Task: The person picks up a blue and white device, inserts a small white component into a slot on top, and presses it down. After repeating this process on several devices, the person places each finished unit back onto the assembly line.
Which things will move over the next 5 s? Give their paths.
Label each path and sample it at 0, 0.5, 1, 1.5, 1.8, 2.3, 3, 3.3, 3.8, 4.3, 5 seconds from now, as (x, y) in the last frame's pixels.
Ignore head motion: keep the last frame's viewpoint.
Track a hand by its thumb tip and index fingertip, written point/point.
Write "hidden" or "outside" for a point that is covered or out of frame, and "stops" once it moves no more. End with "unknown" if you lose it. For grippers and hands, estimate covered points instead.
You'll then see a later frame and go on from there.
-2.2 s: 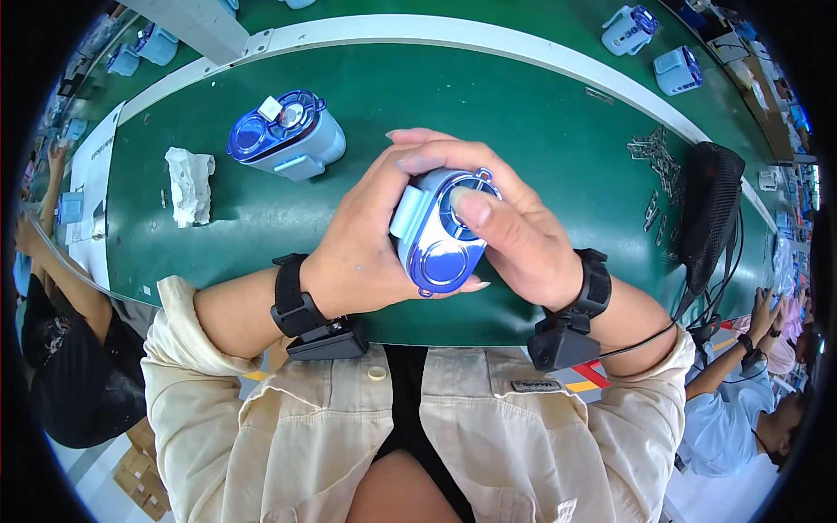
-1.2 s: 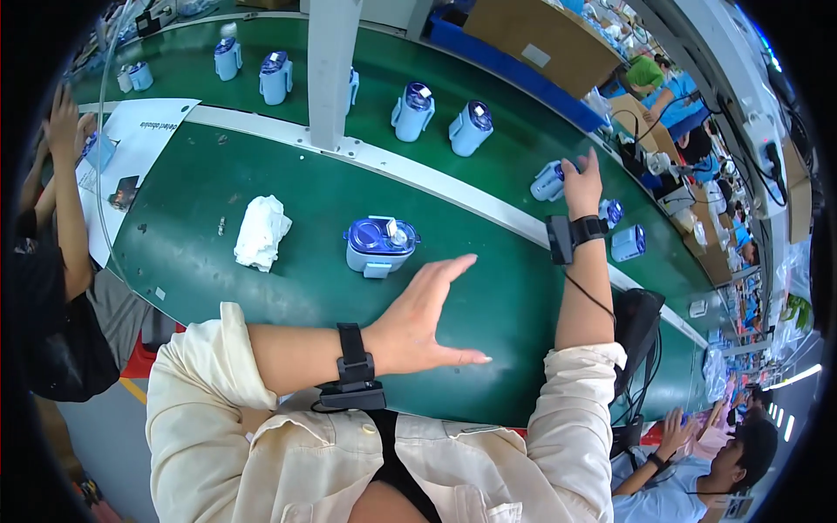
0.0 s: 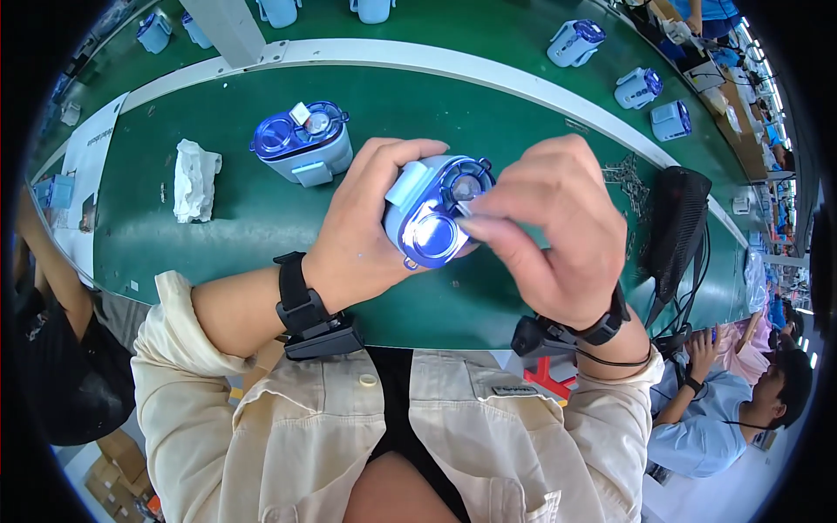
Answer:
light blue device with dark blue lid: (438, 209) (433, 192) (430, 189) (419, 170) (419, 200) (423, 178) (552, 34) stops
light blue device with dark blue lid: (373, 9) (373, 9) (373, 9) (373, 9) (373, 9) (373, 9) (458, 2) (461, 114) (448, 198) (451, 226) (451, 221)
small white component: (464, 208) (471, 166) (485, 148) (457, 131) (441, 165) hidden hidden hidden hidden hidden hidden
small white component: hidden hidden hidden hidden hidden hidden hidden (488, 76) (462, 185) (470, 195) (475, 172)
left hand: (460, 243)/(446, 144) (446, 220)/(430, 132) (425, 207)/(428, 135) (463, 197)/(434, 116) (444, 229)/(419, 143) (459, 229)/(413, 126) (469, 235)/(424, 118) (465, 234)/(413, 106) (464, 259)/(445, 146) (458, 286)/(447, 156) (464, 268)/(457, 162)
right hand: (476, 225)/(483, 198) (489, 176)/(487, 159) (462, 206)/(457, 183) (459, 195)/(452, 167) (472, 159)/(438, 120) (466, 128)/(419, 113) outside (490, 134)/(441, 28) (470, 232)/(502, 164) (480, 200)/(478, 184) (473, 202)/(471, 169)

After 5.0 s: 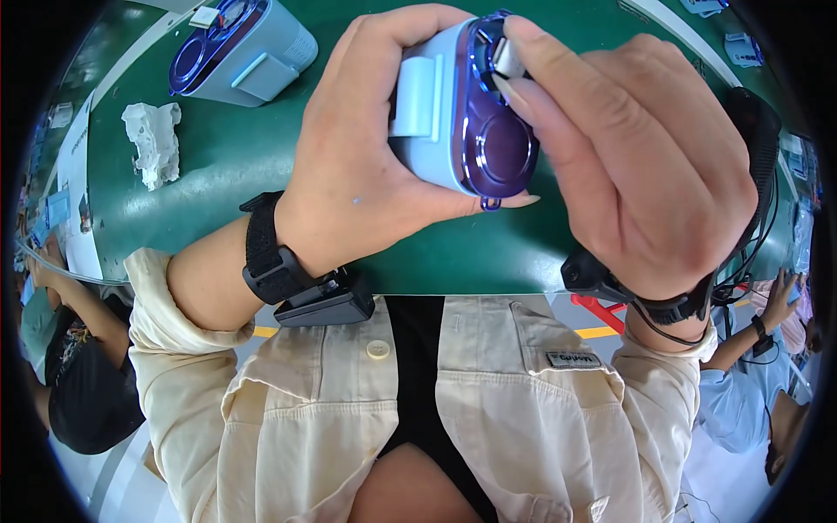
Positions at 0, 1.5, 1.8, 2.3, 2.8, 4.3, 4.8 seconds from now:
light blue device with dark blue lid: (467, 111) (495, 108) (504, 117) (517, 114) (536, 126) hidden hidden
light blue device with dark blue lid: hidden hidden hidden hidden hidden outside (447, 86)
small white component: (507, 58) (511, 79) (506, 82) hidden hidden hidden hidden
small white component: hidden hidden hidden hidden hidden outside (469, 82)
left hand: (502, 188)/(474, 30) (497, 192)/(475, 48) (500, 199)/(470, 40) (486, 194)/(463, 49) (493, 218)/(462, 59) (512, 153)/outside (502, 158)/(442, 23)
right hand: (507, 84)/(495, 22) (537, 126)/(531, 62) (531, 88)/outside (502, 77)/(417, 17) (519, 96)/(418, 15) unknown

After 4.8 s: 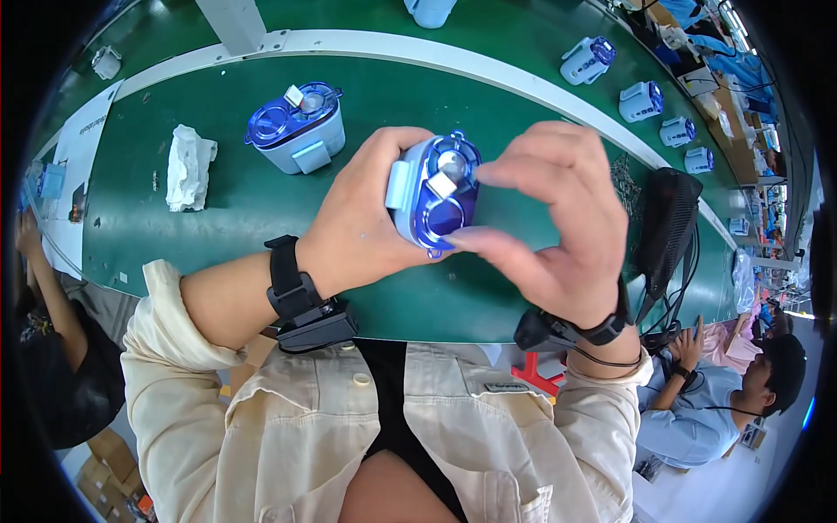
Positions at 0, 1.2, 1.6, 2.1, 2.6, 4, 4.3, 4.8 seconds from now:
light blue device with dark blue lid: (434, 194) (439, 205) (440, 205) (437, 197) (430, 198) (446, 213) (438, 210) (434, 206)
small white component: (442, 186) (472, 163) (475, 172) (466, 168) (460, 171) (476, 187) (462, 183) (459, 176)
left hand: (460, 242)/(435, 145) (466, 224)/(434, 139) (454, 233)/(432, 149) (447, 228)/(428, 144) (440, 236)/(426, 149) (450, 251)/(443, 163) (449, 250)/(434, 162) (445, 253)/(431, 159)
right hand: (473, 226)/(493, 163) (482, 197)/(481, 148) (488, 223)/(479, 156) (485, 212)/(469, 169) (481, 209)/(468, 178) (457, 198)/(439, 153) (466, 178)/(421, 148) (456, 181)/(415, 150)

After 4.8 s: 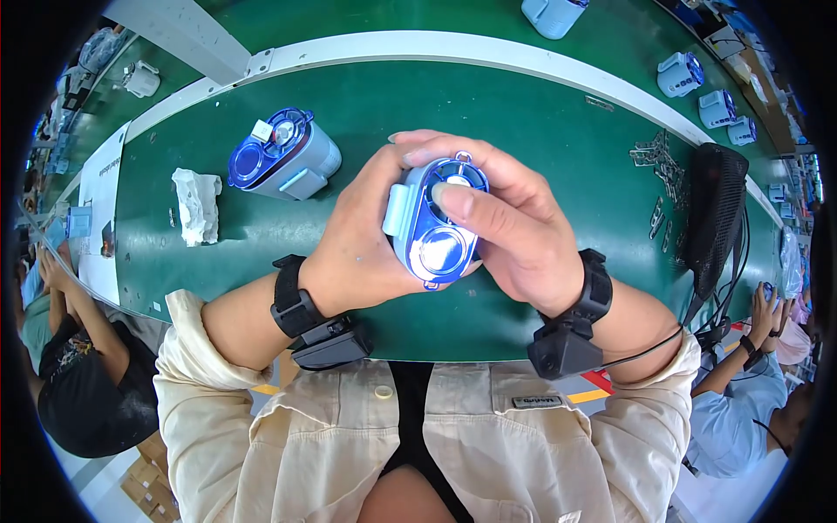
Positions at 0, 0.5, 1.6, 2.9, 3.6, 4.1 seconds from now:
light blue device with dark blue lid: (435, 221) (468, 173) (665, 81) stops
light blue device with dark blue lid: (555, 16) (555, 16) (505, 117) (436, 207) (433, 216) (447, 242)
small white component: hidden outside (543, 62) (431, 190) (456, 198) (452, 218)
left hand: (462, 265)/(434, 164) (470, 265)/(418, 124) (459, 263)/(403, 103) (458, 249)/(422, 151) (459, 271)/(428, 148) (457, 297)/(461, 187)
right hand: (452, 193)/(406, 160) (526, 119)/(475, 85) (515, 131)/(507, 34) (473, 190)/(473, 174) (493, 185)/(463, 137) (493, 248)/(459, 206)

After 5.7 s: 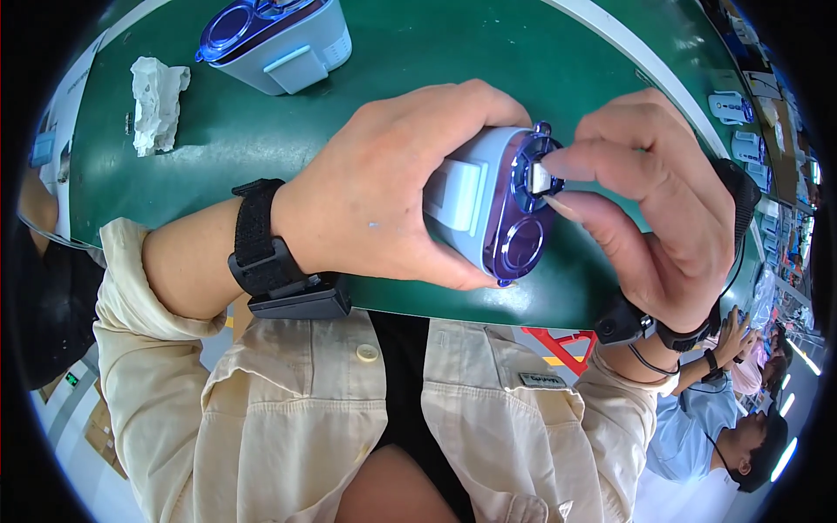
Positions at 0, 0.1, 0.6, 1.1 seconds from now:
right hand: (567, 203)/(571, 160) (563, 206)/(574, 163) (563, 199)/(578, 166) (562, 194)/(562, 125)

